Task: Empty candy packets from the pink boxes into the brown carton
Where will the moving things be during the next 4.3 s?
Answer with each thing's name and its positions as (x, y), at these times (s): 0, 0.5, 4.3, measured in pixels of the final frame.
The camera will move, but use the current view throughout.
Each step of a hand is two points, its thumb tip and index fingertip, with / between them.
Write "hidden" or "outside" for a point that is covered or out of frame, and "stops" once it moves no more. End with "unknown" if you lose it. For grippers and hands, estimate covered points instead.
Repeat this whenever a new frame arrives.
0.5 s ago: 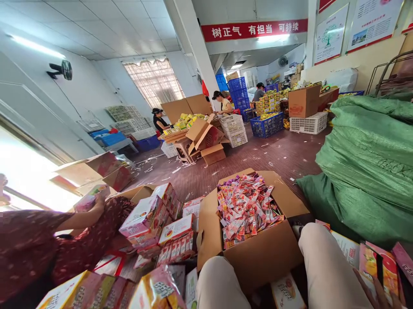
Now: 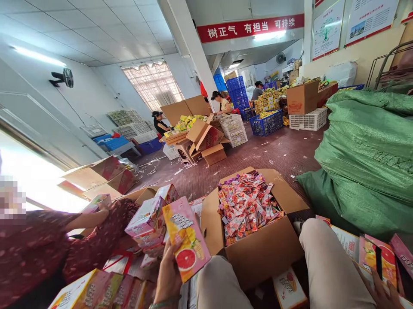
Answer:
pink and yellow grapefruit candy box: (186, 238) (225, 194) (229, 183)
left hand: (187, 243)/(183, 230) (222, 200)/(222, 191) (221, 188)/(218, 186)
right hand: (353, 302)/(361, 276) (340, 244)/(331, 239) (238, 193)/(245, 184)

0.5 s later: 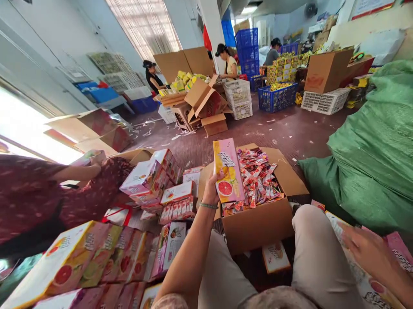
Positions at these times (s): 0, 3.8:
pink and yellow grapefruit candy box: (228, 170) (231, 158)
left hand: (225, 176)/(224, 165) (222, 162)/(218, 159)
right hand: (341, 236)/(331, 229) (240, 170)/(247, 162)

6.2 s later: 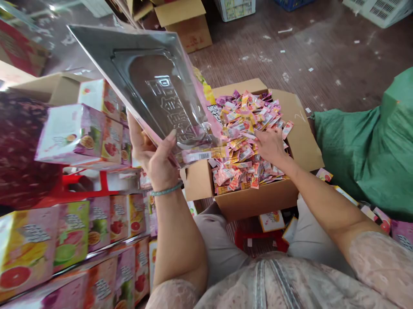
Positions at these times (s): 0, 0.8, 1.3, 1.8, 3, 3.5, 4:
pink and yellow grapefruit candy box: (154, 90) (204, 115) (135, 103) (153, 103) hidden (234, 138) (192, 122)
left hand: (178, 134)/(140, 107) (199, 152)/(174, 116) (154, 136)/(126, 116) (166, 137)/(141, 117) unknown

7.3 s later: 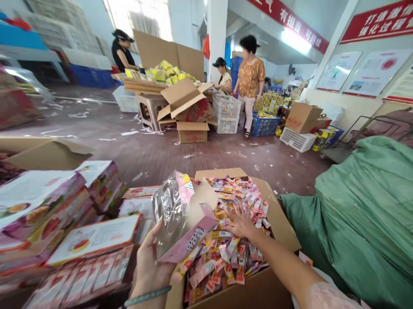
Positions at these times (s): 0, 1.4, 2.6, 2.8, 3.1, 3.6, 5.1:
pink and yellow grapefruit candy box: (184, 216) (168, 216) (158, 220) (152, 222) (131, 227) (116, 232) (140, 223)
left hand: (167, 222)/(166, 216) (149, 226)/(150, 215) (141, 231)/(151, 216) (133, 234)/(148, 218) (111, 245)/(142, 220) (106, 248)/(131, 225) (121, 243)/(138, 229)
right hand: (220, 230)/(224, 209) (223, 225)/(227, 208) (229, 221)/(230, 209) (230, 221)/(230, 209) (230, 221)/(231, 209) stops

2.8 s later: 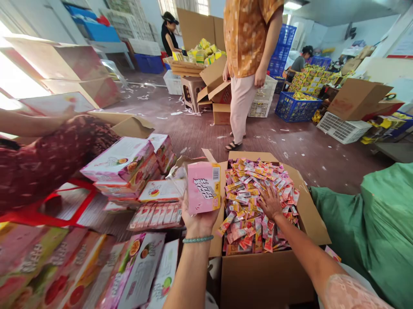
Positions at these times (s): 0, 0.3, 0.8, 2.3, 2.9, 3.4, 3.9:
pink and yellow grapefruit candy box: (201, 185) (188, 186) (179, 187) (194, 184) stops
left hand: (190, 191)/(199, 181) (177, 195)/(195, 182) (174, 196)/(188, 184) (182, 196)/(193, 188) (182, 194)/(196, 184) (178, 194)/(194, 184) (177, 193)/(194, 183)

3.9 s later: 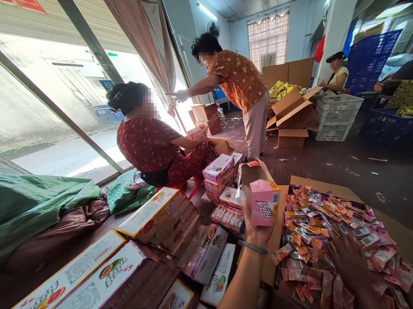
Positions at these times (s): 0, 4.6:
pink and yellow grapefruit candy box: (261, 197) outside
left hand: (247, 200)/(261, 196) outside
right hand: (332, 250)/(330, 232) outside

